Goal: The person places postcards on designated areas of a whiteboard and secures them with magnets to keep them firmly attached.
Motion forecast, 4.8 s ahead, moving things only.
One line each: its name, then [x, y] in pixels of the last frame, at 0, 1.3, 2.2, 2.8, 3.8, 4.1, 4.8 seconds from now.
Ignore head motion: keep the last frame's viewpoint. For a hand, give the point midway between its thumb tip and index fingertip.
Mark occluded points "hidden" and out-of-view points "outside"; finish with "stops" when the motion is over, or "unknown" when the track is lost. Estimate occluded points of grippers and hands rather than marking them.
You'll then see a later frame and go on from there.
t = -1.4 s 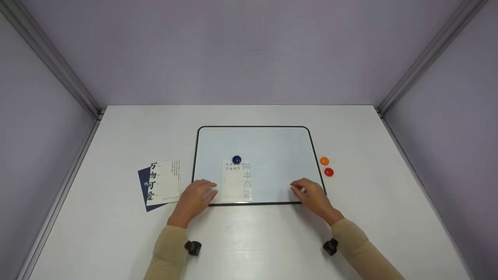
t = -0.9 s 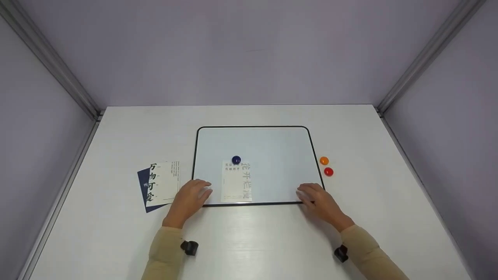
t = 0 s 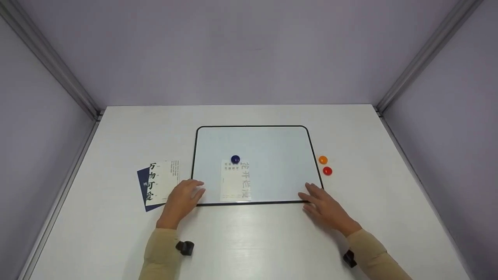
left hand: [206, 186] [176, 188] [159, 189] [156, 193] [154, 193] [155, 191] [158, 188]

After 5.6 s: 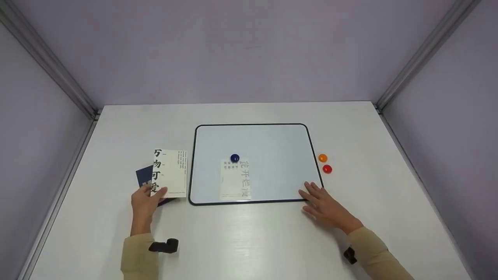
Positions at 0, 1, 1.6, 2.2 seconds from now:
white postcard with bold black calligraphy: [169, 173] [179, 174] [184, 172] [191, 170]
left hand: [162, 185] [170, 186] [176, 184] [185, 182]

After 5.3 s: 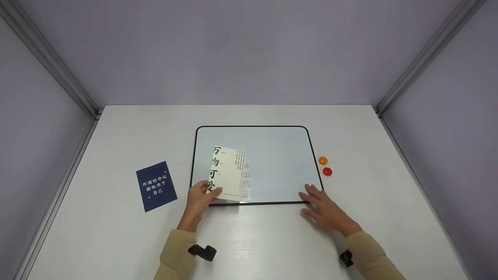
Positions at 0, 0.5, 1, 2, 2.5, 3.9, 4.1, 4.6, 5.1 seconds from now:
white postcard with bold black calligraphy: [226, 173] [237, 177] [238, 175] [245, 175] [251, 176] [262, 178] stops
left hand: [219, 184] [230, 187] [233, 185] [241, 186] [247, 187] [259, 189] [260, 188] [261, 186] [263, 186]

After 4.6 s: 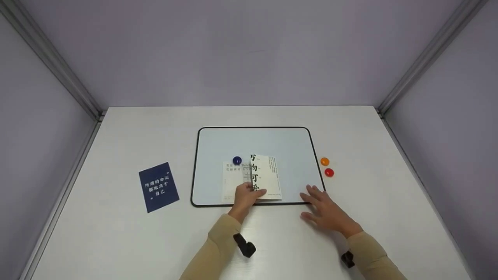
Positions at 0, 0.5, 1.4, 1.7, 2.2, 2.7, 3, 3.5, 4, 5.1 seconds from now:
left hand: [263, 187] [265, 187] [259, 188] [259, 187] [258, 189] [258, 190] [257, 190] [258, 189] [255, 187] [267, 202]

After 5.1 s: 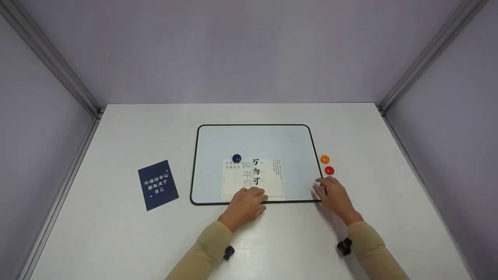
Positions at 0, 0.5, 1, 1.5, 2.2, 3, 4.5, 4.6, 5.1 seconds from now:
red round magnet: [329, 170] [329, 170] [329, 170] [329, 170] [329, 170] [329, 170] [316, 163] [315, 163] [306, 161]
right hand: [314, 183] [322, 178] [327, 174] [329, 171] [329, 170] [330, 169] [316, 163] [315, 163] [306, 162]

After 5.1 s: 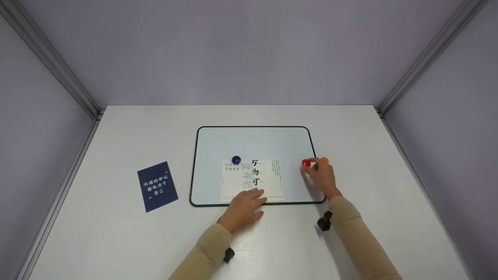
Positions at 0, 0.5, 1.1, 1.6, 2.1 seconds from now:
red round magnet: [306, 163] [299, 162] [291, 160] [285, 159] hidden
right hand: [306, 163] [298, 162] [290, 160] [284, 158] unknown

